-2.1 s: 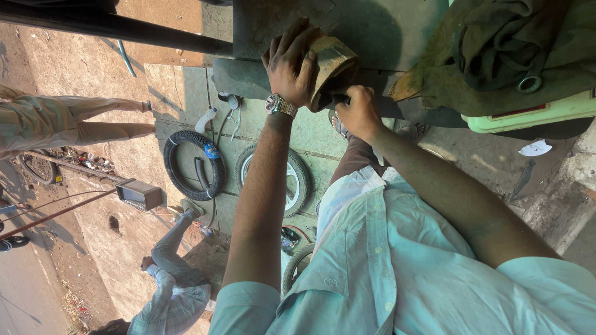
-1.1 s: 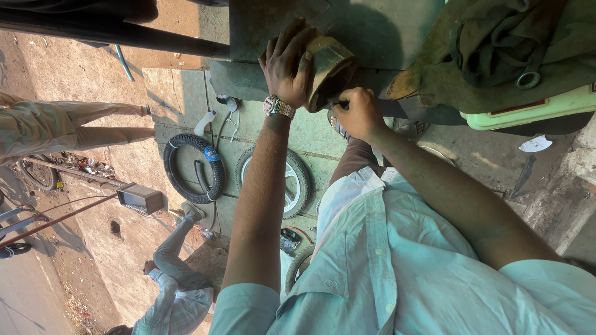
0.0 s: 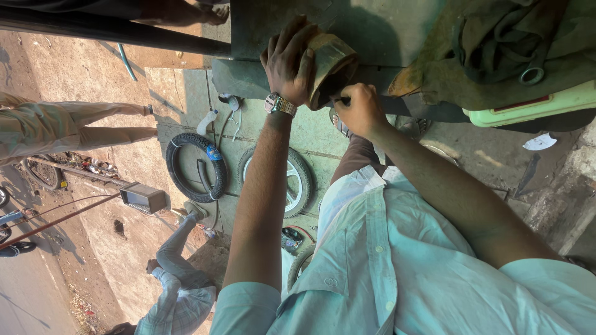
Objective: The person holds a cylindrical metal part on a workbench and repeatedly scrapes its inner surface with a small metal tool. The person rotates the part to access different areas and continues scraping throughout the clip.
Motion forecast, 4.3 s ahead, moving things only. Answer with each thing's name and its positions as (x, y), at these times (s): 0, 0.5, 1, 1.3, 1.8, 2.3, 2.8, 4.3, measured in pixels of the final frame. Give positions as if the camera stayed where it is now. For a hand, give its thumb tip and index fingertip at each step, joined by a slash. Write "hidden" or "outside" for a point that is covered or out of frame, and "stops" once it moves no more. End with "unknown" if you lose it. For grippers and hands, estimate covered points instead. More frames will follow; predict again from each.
rusty cylindrical metal housing: (327, 69) (326, 69) (327, 68) (327, 68) (328, 68) (329, 68) (329, 68) (341, 77)
small thin metal scraper: (339, 99) (343, 92) (348, 84) (346, 87) (334, 93) (340, 85) (343, 100) (345, 88)
left hand: (311, 54)/(312, 27) (313, 55)/(313, 28) (311, 54)/(313, 29) (314, 54)/(315, 29) (316, 52)/(316, 28) (317, 51)/(318, 27) (319, 51)/(316, 27) (332, 57)/(339, 35)
right hand: (340, 97)/(339, 91) (344, 98)/(341, 88) (352, 95)/(353, 86) (352, 97)/(355, 91) (341, 100)/(347, 98) (343, 97)/(350, 96) (343, 101)/(343, 94) (341, 96)/(344, 93)

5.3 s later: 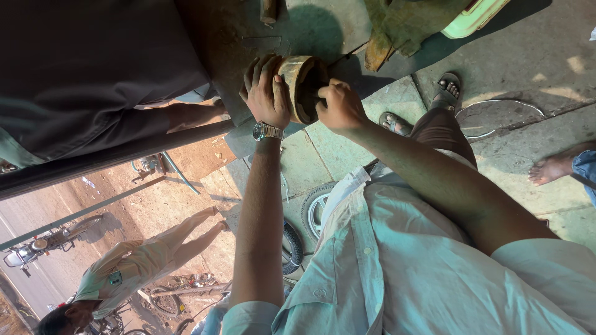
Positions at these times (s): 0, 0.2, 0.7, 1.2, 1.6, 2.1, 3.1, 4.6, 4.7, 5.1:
rusty cylindrical metal housing: (300, 88) (300, 88) (299, 88) (297, 88) (291, 84) (287, 90) (269, 82) hidden hidden (260, 69)
small thin metal scraper: (319, 99) (319, 102) (317, 101) (316, 102) hidden hidden hidden (301, 90) (304, 75) (303, 69)
left hand: (278, 74)/(277, 55) (278, 76)/(278, 57) (278, 74)/(278, 57) (283, 71)/(274, 54) (293, 39)/(293, 35) (298, 48)/(295, 41) (291, 85)/(280, 61) unknown
right hand: (318, 104)/(319, 95) (319, 107)/(319, 100) (320, 106)/(324, 104) (316, 105)/(317, 96) (324, 100)/(324, 92) (327, 71)/(324, 68) (298, 71)/(275, 53) (306, 84)/(312, 83) (306, 78)/(312, 77) (310, 69)/(314, 69)

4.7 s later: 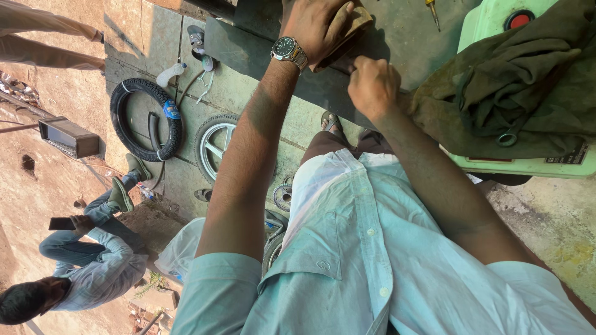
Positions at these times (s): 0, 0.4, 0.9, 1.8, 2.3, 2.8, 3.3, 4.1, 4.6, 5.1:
rusty cylindrical metal housing: hidden (337, 30) (338, 32) (335, 34) (335, 31) (336, 33) (333, 33) (324, 39) stops
small thin metal scraper: (352, 65) (354, 57) (359, 50) (351, 54) (354, 62) (350, 64) (337, 70) (329, 80) (336, 80) (335, 83)
right hand: (351, 69)/(355, 73) (360, 64)/(361, 67) (370, 60)/(371, 64) (358, 65)/(361, 63) (364, 66)/(363, 64) (365, 62)/(364, 66) (345, 81)/(347, 84) (330, 90)/(334, 85) (339, 88)/(342, 85) (339, 91)/(340, 83)

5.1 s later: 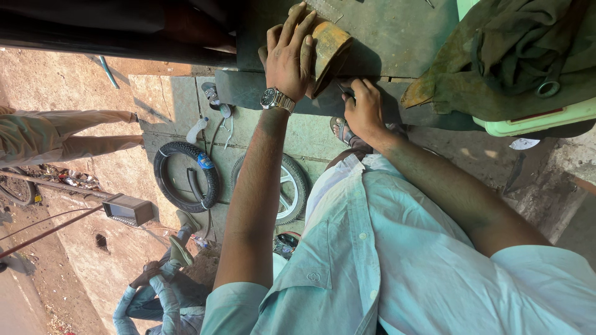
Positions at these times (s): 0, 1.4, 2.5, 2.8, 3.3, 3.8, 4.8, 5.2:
rusty cylindrical metal housing: (322, 56) (308, 64) (277, 58) (270, 53) (275, 45) (284, 45) (278, 29) (282, 41)
small thin metal scraper: (344, 89) (314, 95) (305, 69) (293, 54) (295, 64) (297, 66) hidden hidden
left hand: (310, 40)/(312, 14) (287, 50)/(291, 23) (277, 44)/(259, 16) (265, 30)/(253, 16) (275, 10)/outside (281, 9)/(274, 1) outside (289, 12)/outside
right hand: (349, 96)/(349, 88) (322, 93)/(319, 86) (313, 73)/(308, 67) (294, 69)/(286, 65) (300, 66)/(297, 67) (309, 67)/(307, 68) (310, 55)/(321, 57) (310, 60)/(309, 62)

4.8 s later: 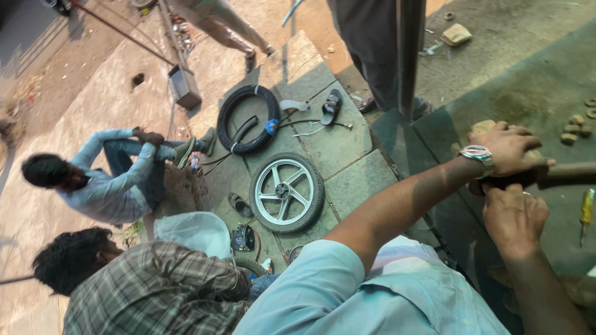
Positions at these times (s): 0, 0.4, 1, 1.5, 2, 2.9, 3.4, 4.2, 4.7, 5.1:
rusty cylindrical metal housing: (508, 163) (495, 169) (495, 170) (492, 167) (498, 170) (483, 169) (484, 168) (484, 165) (481, 162) (479, 159)
small thin metal scraper: hidden hidden (479, 191) (502, 193) (512, 192) (479, 187) (480, 196) (487, 192) (471, 164) (467, 171)
left hand: (562, 167)/(547, 142) (532, 166)/(527, 149) (524, 156)/(523, 143) (518, 147)/(519, 139) (525, 154)/(525, 141) (499, 150)/(505, 137) (495, 151)/(503, 137) (495, 144)/(504, 132) (483, 120)/(506, 129) (482, 120)/(500, 127)
right hand: (491, 192)/(495, 202) (495, 198)/(490, 197) (489, 195)/(483, 193) (505, 198)/(503, 189) (501, 195)/(503, 191) (478, 197)/(479, 188) (483, 199)/(478, 189) (495, 198)/(487, 189) (479, 182)/(477, 173) (471, 179)/(465, 169)

